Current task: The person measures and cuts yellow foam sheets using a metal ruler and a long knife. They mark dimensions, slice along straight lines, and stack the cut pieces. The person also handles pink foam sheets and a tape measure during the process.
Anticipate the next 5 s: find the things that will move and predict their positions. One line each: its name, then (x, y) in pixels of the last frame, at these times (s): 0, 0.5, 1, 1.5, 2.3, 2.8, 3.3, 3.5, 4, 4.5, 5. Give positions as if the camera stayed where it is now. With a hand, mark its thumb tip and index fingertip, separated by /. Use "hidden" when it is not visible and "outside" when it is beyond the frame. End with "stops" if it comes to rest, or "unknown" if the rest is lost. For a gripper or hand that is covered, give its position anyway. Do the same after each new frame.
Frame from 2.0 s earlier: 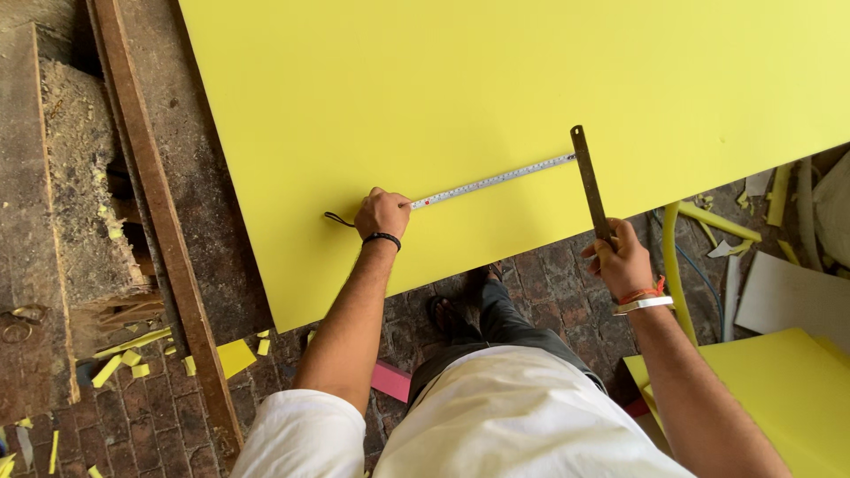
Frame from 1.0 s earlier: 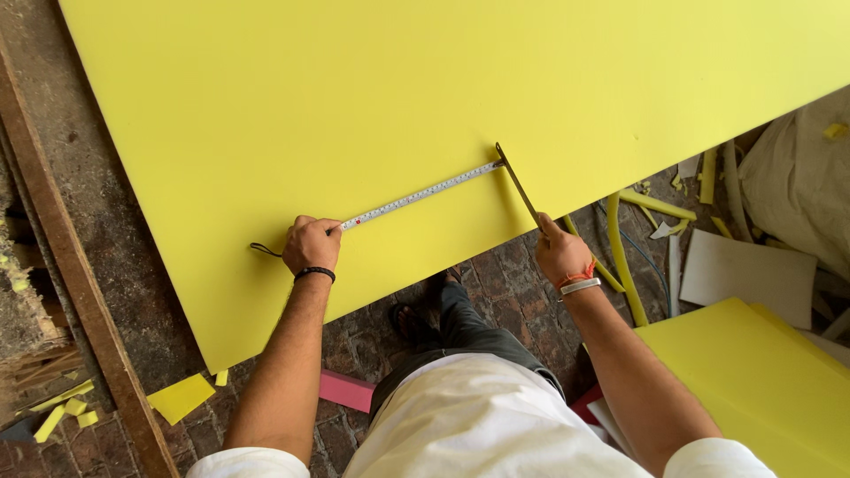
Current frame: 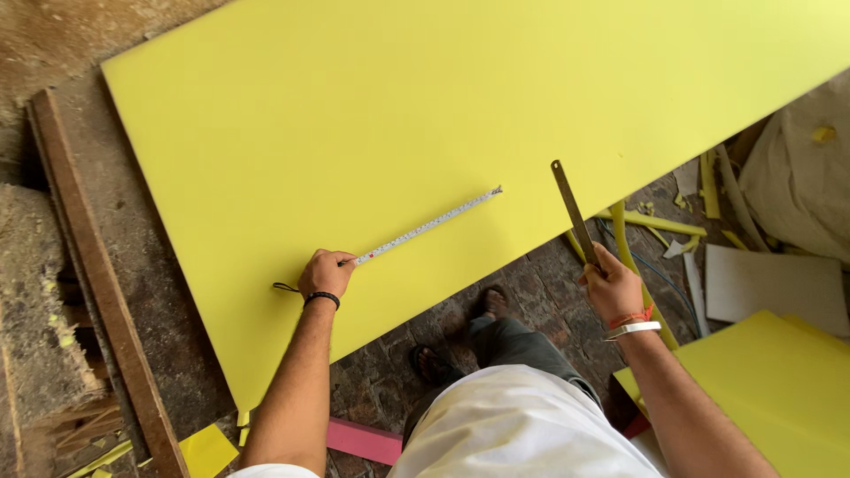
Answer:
blue tape measure: (329, 270) (441, 215) (456, 196) (455, 196) (468, 195) (531, 125) (525, 131) stops
long steel ruler-like knife: (574, 215) (576, 140) (566, 137) (551, 144) (540, 127) (541, 125) (537, 115) (511, 122) (374, 235) (260, 317) (106, 405)
left hand: (354, 264)/(352, 262) (451, 215)/(450, 215) (458, 201)/(458, 202) (456, 199)/(455, 201) (458, 179)/(442, 189) (522, 155)/(502, 128) (479, 222)/(468, 202) (452, 250)/(440, 233) (384, 348)/(367, 344) (318, 431)/(307, 431) outside
right hand: (589, 267)/(594, 245) (592, 190)/(590, 169) (596, 176)/(589, 160) (578, 179)/(575, 166) (557, 158)/(556, 159) (556, 158)/(555, 164) (551, 152)/(551, 154) (532, 166)/(533, 164) (423, 253)/(419, 246) (315, 326)/(305, 320) (168, 410)/(164, 414)

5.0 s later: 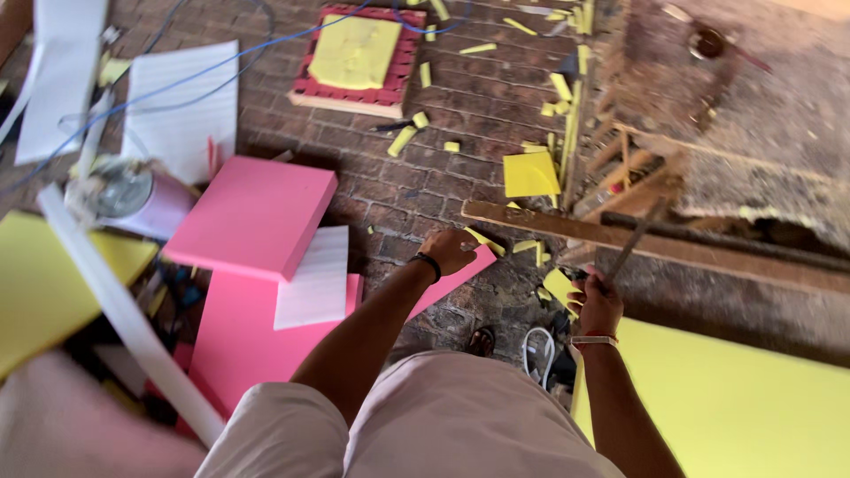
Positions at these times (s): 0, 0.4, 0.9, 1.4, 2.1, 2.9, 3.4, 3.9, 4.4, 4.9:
long steel ruler-like knife: (634, 242) (614, 225) (637, 252) (611, 405) outside outside outside outside outside outside
long wooden straightedge: (704, 258) (676, 251) (678, 276) (720, 421) outside outside outside outside outside outside
left hand: (474, 255)/(475, 243) (451, 236)/(450, 228) (457, 201)/(459, 194) (497, 235)/(505, 235) (537, 419)/(544, 422) outside outside outside stops
right hand: (590, 271)/(589, 264) (586, 229)/(579, 221) (609, 237)/(604, 235) (565, 396)/(564, 390) outside outside (465, 472)/(461, 459) outside/(474, 477) outside outside

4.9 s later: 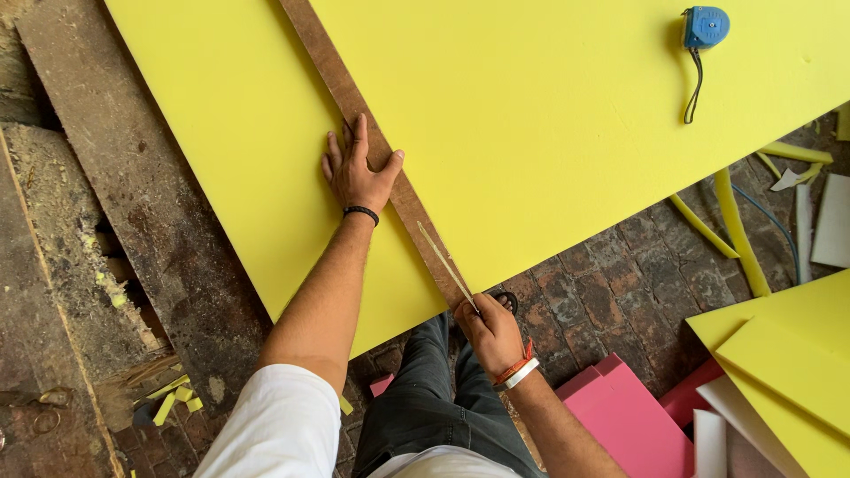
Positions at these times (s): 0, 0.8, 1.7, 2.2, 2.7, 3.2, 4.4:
long steel ruler-like knife: (446, 266) (445, 275) (479, 245) (385, 29) outside outside (370, 90)
long wooden straightedge: (356, 113) (350, 105) (362, 110) (331, 39) (312, 7) outside (336, 53)
left hand: (400, 156)/(360, 116) (402, 152)/(360, 110) (398, 148)/(367, 118) (350, 76)/outside (362, 85)/(310, 3) (358, 89)/(309, 8) (353, 86)/(304, 4)
right hand: (469, 309)/(461, 315) (464, 307)/(467, 301) (489, 277)/(491, 259) (413, 88)/(404, 106) outside outside (396, 132)/(379, 93)

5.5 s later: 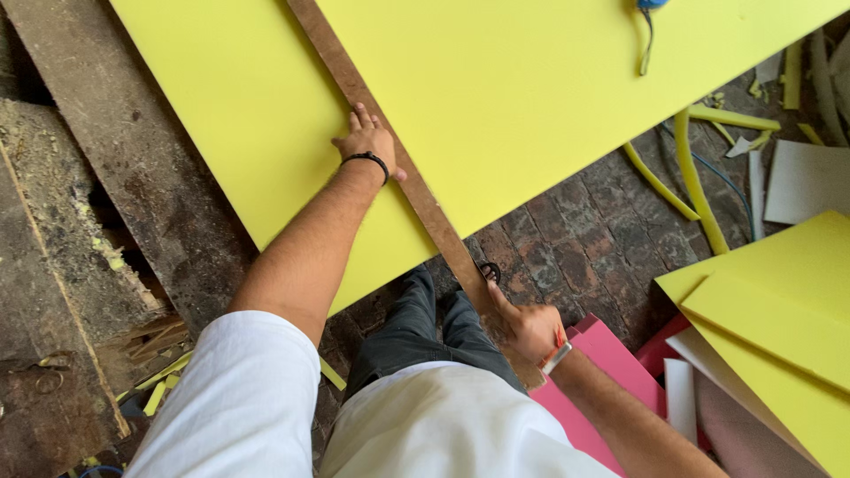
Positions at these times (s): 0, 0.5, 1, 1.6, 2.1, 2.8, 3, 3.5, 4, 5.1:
long steel ruler-like knife: (483, 276) (507, 258) (485, 203) (466, 214) (596, 194) outside outside outside outside (803, 46)
long wooden straightedge: (385, 139) (389, 135) (413, 131) (375, 152) (293, 117) (293, 117) (293, 117) (293, 117) (293, 117) hidden
narrow yellow foam panel: (279, 153) (279, 153) (265, 124) (69, 124) outside (818, 5) outside outside outside outside
left hand: (404, 178)/(371, 111) (429, 253)/(410, 212) (345, 255)/(348, 217) (190, 312)/(167, 296) (475, 246)/(474, 223) (590, 76)/(636, 54) (594, 53)/(640, 12) outside outside (535, 61)/(498, 27)
right hand: (504, 332)/(492, 282) (547, 340)/(555, 306) (511, 266)/(506, 270) (485, 269)/(486, 263) (587, 252)/(574, 254) (758, 179)/(738, 167) (804, 132)/(762, 133) outside outside (725, 65)/(719, 80)

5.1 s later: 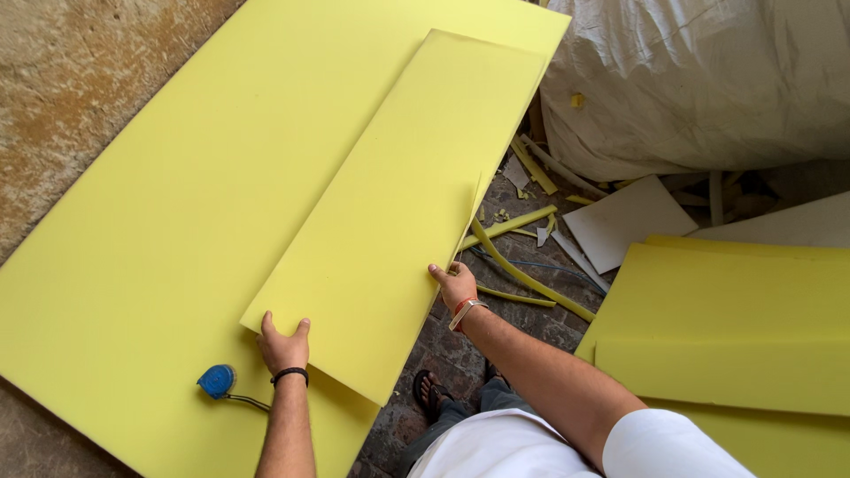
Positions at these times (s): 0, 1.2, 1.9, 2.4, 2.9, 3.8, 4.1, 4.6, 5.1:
long steel ruler-like knife: (467, 226) (483, 214) (543, 141) (517, 108) (508, 111) (492, 162) (487, 122) (484, 137) (476, 166)
narrow yellow foam panel: (405, 212) (368, 211) stops
left hand: (307, 320)/(265, 313) (348, 302)/(326, 282) (502, 131)/(490, 108) (493, 131)/(484, 107) (490, 136)/(483, 111) (507, 113)/(486, 84) (477, 176)/(465, 148) (472, 183)/(462, 155) (452, 232)/(445, 202)
right hand: (430, 262)/(441, 263) (486, 263)/(481, 258) (546, 188)/(536, 188) (515, 158)/(507, 161) (507, 159)/(500, 166) (496, 199)/(490, 208) (494, 187)/(488, 195) (484, 203)/(479, 213) (473, 234)/(467, 245)

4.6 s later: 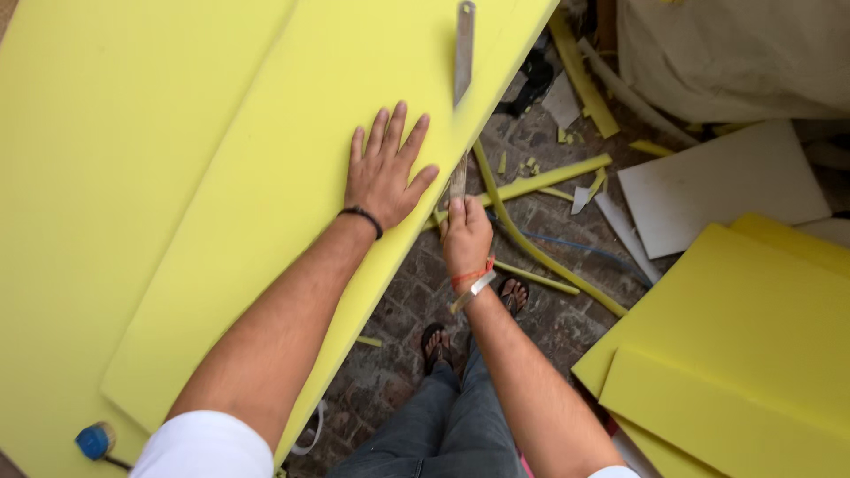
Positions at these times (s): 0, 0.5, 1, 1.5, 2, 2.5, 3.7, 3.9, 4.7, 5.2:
long steel ruler-like knife: (462, 86) (441, 142) (401, 269) (378, 325) (365, 337) (344, 351) (289, 459) (291, 375) (356, 430) (584, 357)
thin yellow foam strip: hidden hidden hidden hidden hidden hidden (324, 376) (324, 376) (373, 424) (704, 400)
left hand: (433, 172)/(422, 120) (395, 250)/(389, 200) (399, 234)/(375, 176) (350, 307)/(341, 261) (343, 302)/(331, 255) (308, 357)/(297, 314) (280, 359)/(281, 291) (259, 340)/(278, 279) (336, 452)/(340, 417) (495, 469)/(512, 441)
right hand: (453, 202)/(445, 216) (429, 251)/(421, 264) (396, 339)/(388, 349) (372, 381)/(365, 386) (364, 394)/(357, 395) (343, 420)/(337, 424) outside (285, 470)/outside outside (597, 408)/(596, 400)

